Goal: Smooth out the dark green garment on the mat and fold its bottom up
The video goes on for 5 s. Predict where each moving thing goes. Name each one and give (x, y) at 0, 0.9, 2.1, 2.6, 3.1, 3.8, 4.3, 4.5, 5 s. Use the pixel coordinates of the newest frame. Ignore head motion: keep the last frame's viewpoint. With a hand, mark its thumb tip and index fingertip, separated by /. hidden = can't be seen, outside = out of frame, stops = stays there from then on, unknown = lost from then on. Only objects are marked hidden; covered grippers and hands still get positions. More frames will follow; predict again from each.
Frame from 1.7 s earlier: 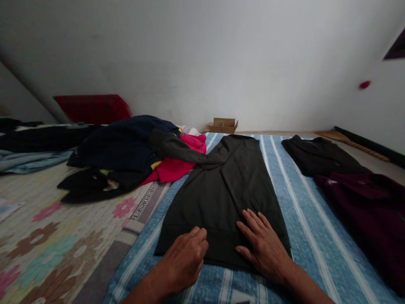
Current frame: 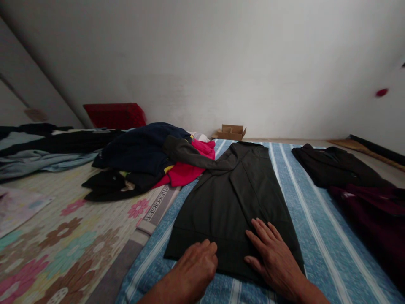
left hand: (197, 270)/(217, 265) (232, 237)/(236, 225) (231, 215)/(221, 197) (227, 210)/(211, 194) (242, 196)/(233, 183) (246, 191)/(241, 183) (245, 192)/(241, 183) (244, 192)/(242, 185) (241, 182)/(243, 184)
right hand: (248, 256)/(244, 233) (248, 257)/(243, 232) (248, 257)/(243, 231) (246, 257)/(243, 231) (245, 257)/(243, 231) (245, 253)/(243, 228) (251, 179)/(251, 187) (251, 181)/(252, 190) (245, 190)/(249, 197)

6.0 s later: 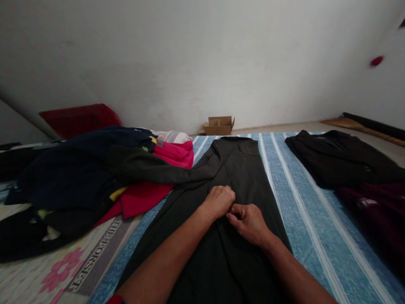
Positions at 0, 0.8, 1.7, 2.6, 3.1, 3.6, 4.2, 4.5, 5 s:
left hand: (229, 198)/(229, 200) (213, 198)/(217, 202) (226, 199)/(229, 199) (213, 209)/(212, 217) unknown

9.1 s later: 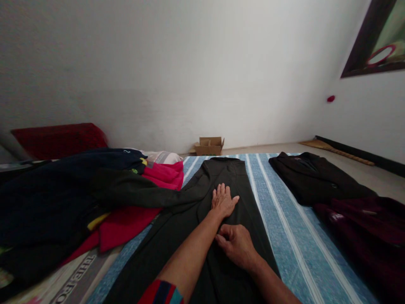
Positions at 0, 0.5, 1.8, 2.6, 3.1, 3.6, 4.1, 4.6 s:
left hand: (237, 196)/(228, 187) (239, 186)/(229, 179) (232, 179)/(229, 176) (215, 219)/(219, 222) (217, 218)/(220, 224) (224, 220)/(222, 223) (210, 219)/(214, 222) (214, 218)/(218, 225)

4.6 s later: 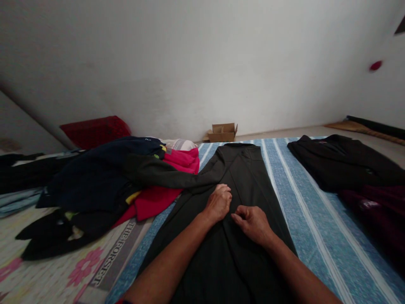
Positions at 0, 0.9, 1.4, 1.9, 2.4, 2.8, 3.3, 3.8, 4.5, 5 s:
left hand: (229, 198)/(232, 204) (237, 203)/(236, 203) (220, 203)/(223, 208) outside (234, 209)/(233, 198) (237, 206)/(232, 192) (238, 207)/(231, 192) (238, 207)/(231, 192) (214, 193)/(218, 178) (196, 165)/(196, 165)

